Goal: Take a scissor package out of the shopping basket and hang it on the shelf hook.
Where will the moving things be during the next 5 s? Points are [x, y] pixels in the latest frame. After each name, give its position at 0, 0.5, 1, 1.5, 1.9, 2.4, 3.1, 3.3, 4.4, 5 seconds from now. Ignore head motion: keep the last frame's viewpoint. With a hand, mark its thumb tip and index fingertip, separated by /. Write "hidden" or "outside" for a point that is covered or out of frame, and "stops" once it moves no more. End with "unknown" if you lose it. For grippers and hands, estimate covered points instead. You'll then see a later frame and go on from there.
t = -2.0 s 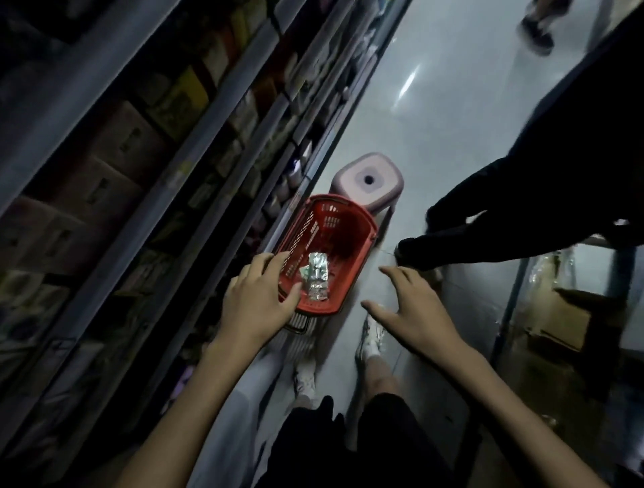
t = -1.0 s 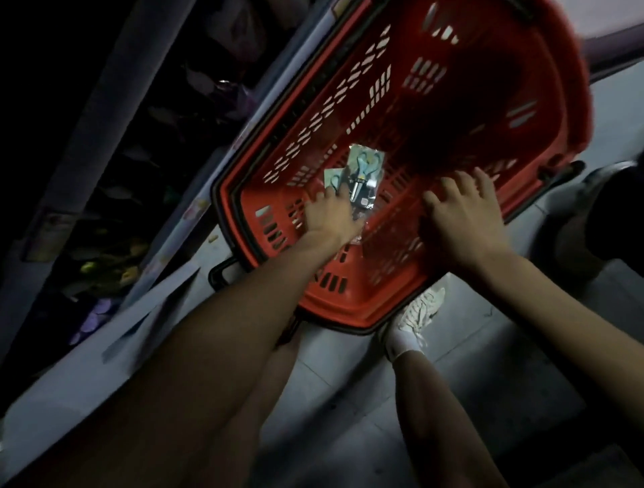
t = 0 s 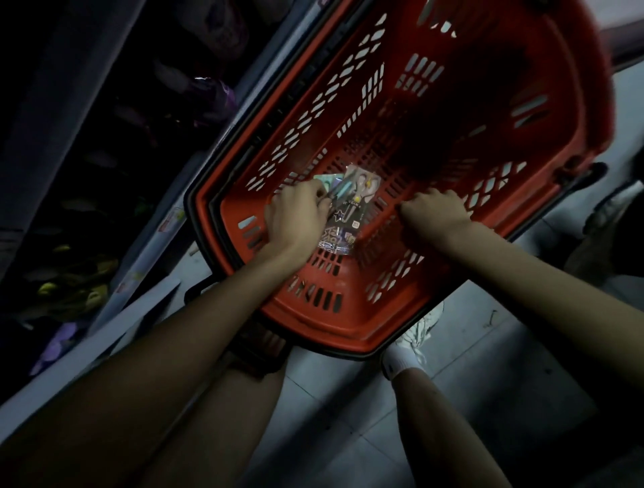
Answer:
light blue scissors package: [336, 189] [296, 213] [302, 204] [357, 186] hidden hidden hidden hidden hidden hidden
pink scissors package: [349, 213] [338, 209] [350, 189] outside hidden hidden hidden hidden hidden hidden
left hand: [325, 196]/[324, 194] [298, 231]/[291, 204] [281, 212]/[279, 214] [292, 93]/[347, 57] unknown
right hand: [404, 223]/[404, 212] [357, 198]/[333, 178] [369, 180]/[365, 170] [533, 169]/[558, 122] unknown

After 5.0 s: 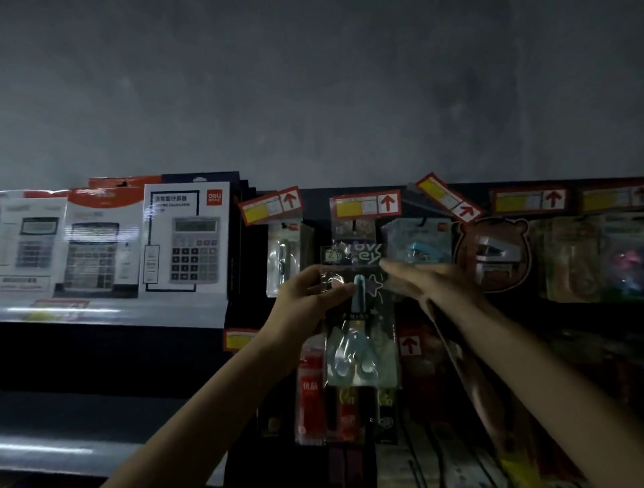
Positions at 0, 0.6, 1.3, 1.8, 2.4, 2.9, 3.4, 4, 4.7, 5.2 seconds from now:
light blue scissors package: [359, 320] [383, 298] [359, 271] [356, 272] [355, 274] [355, 272] [354, 271] [352, 268] [351, 266] [353, 261]
pink scissors package: [471, 372] [438, 345] [396, 305] [393, 303] [398, 310] [446, 364] [420, 352] [426, 369] [414, 362] [461, 365]
hinged price tag holder with red arrow label: [366, 205] [366, 205] [364, 185] [364, 187] [365, 205] stops
left hand: [350, 288]/[347, 279] [332, 222]/[339, 226] [326, 208]/[339, 188] [334, 220]/[340, 188] [342, 282]/[338, 288] [340, 284]/[339, 289] [344, 307]/[341, 293] [346, 299]/[342, 298] [341, 299]/[332, 301] [390, 316]/[380, 283]
right hand: [379, 263]/[382, 283] [380, 250]/[385, 254] [370, 223]/[371, 229] [369, 228]/[371, 235] [368, 234]/[372, 243] [367, 288]/[378, 301] [364, 290]/[377, 293] [368, 293]/[381, 293] [361, 309]/[364, 296] [405, 287]/[429, 305]

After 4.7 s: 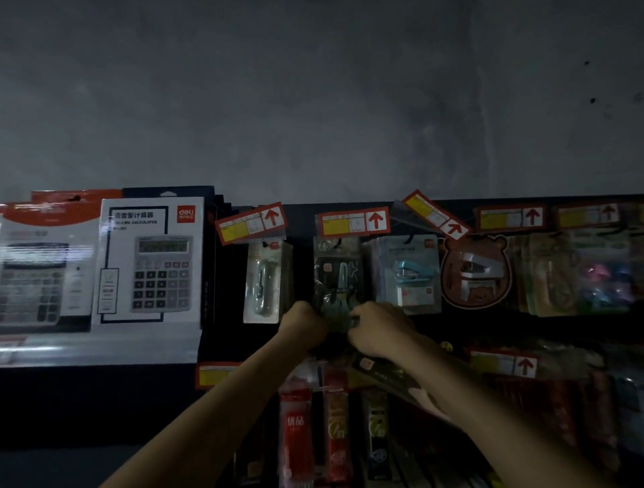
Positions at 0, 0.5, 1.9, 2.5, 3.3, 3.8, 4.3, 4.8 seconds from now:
light blue scissors package: [337, 286] [341, 282] [341, 284] [323, 300] [323, 300] [323, 300] hidden hidden
pink scissors package: [408, 387] [460, 389] [427, 377] [406, 372] [375, 332] [362, 305] [351, 284] [348, 284]
hinged price tag holder with red arrow label: [352, 221] [352, 221] [352, 221] [352, 221] [352, 221] [354, 208] stops
left hand: [327, 322]/[317, 323] [381, 340]/[368, 304] [382, 343]/[362, 299] [355, 310]/[357, 320] [325, 248]/[329, 251] [320, 209]/[321, 218] [319, 193]/[319, 204] [317, 199]/[316, 208]
right hand: [350, 332]/[351, 318] [396, 308]/[423, 327] [432, 286]/[422, 306] [402, 285]/[403, 296] [372, 297]/[368, 298] [361, 268]/[356, 270] [351, 250]/[348, 254] [347, 252]/[345, 260]

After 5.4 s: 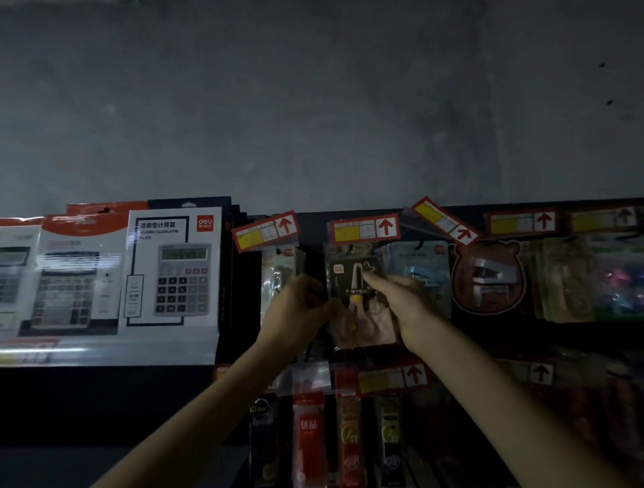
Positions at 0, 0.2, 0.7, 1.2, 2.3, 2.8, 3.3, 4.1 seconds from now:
pink scissors package: [360, 296] [360, 297] [352, 296] [351, 291] [353, 287] stops
left hand: [337, 300]/[329, 292] [343, 311]/[333, 304] [343, 334]/[332, 332] [338, 324]/[333, 327] [358, 348]/[357, 295] [346, 339]/[358, 286] [349, 338]/[352, 290] [342, 319]/[345, 311]
right hand: [361, 277]/[358, 286] [368, 292]/[364, 300] [370, 326]/[370, 321] [372, 325]/[364, 312] [363, 349]/[349, 314] [358, 338]/[354, 320] [359, 340]/[357, 331] [370, 348]/[357, 316]

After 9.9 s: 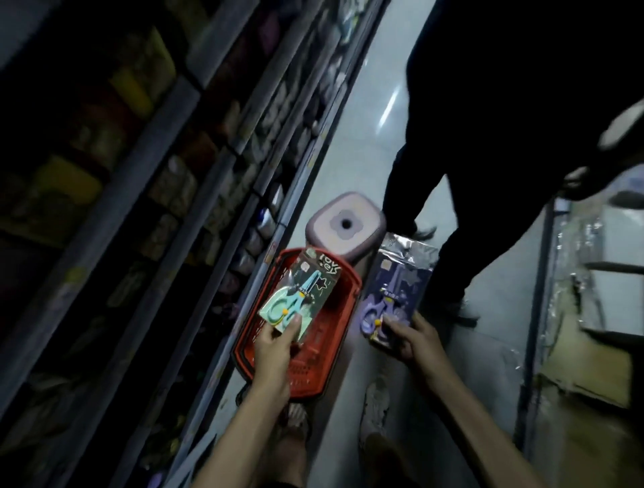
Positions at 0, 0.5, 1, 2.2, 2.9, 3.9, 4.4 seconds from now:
mint green scissors package: [301, 294] [557, 263] hidden hidden hidden hidden hidden
purple scissors package: [396, 293] outside hidden hidden hidden hidden hidden
left hand: [301, 319]/[297, 313] [509, 359]/[494, 290] unknown
right hand: [382, 324]/[381, 310] [633, 387]/outside unknown

